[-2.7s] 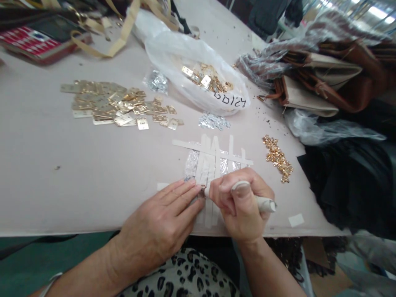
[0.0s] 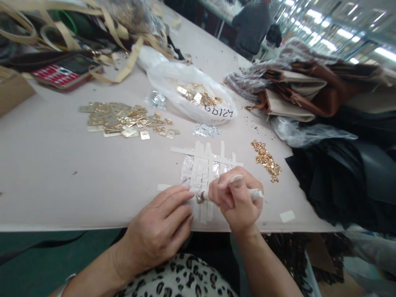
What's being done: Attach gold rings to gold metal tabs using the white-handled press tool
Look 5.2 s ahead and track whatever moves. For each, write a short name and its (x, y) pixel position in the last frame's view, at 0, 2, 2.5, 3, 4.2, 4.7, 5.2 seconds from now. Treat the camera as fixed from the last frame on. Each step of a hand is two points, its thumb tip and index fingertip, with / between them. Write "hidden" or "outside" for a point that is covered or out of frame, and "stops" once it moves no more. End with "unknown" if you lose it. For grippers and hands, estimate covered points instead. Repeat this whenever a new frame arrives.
white-handled press tool: (234, 196) (258, 164) (264, 166) (267, 166) (229, 192) (228, 200) (225, 166)
gold metal tab: hidden hidden hidden (173, 169) (195, 182) (181, 190) (192, 187)
small gold ring: hidden hidden hidden hidden (200, 178) (189, 191) hidden
right hand: (239, 183)/(225, 198) (261, 166)/(256, 158) (253, 167)/(252, 172) (257, 166)/(255, 171) (203, 185)/(201, 183) (198, 196)/(195, 200) (214, 167)/(210, 165)

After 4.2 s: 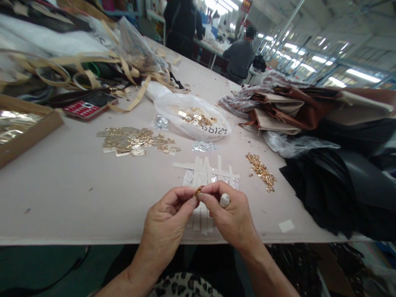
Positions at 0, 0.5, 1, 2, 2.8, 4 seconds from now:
white-handled press tool: (225, 200) (227, 211) (223, 179) (216, 148) hidden (231, 197)
gold metal tab: (196, 193) (184, 202) (193, 199) (193, 204) hidden (194, 203)
small gold ring: (200, 189) (190, 204) hidden hidden hidden hidden
left hand: (200, 196)/(198, 194) (175, 203)/(185, 196) (181, 219)/(197, 209) (178, 220)/(194, 209) (181, 218)/(196, 208) (186, 221)/(195, 210)
right hand: (203, 195)/(201, 194) (199, 208)/(196, 212) (212, 179)/(209, 179) (211, 154)/(208, 153) (211, 153)/(207, 153) (210, 194)/(212, 187)

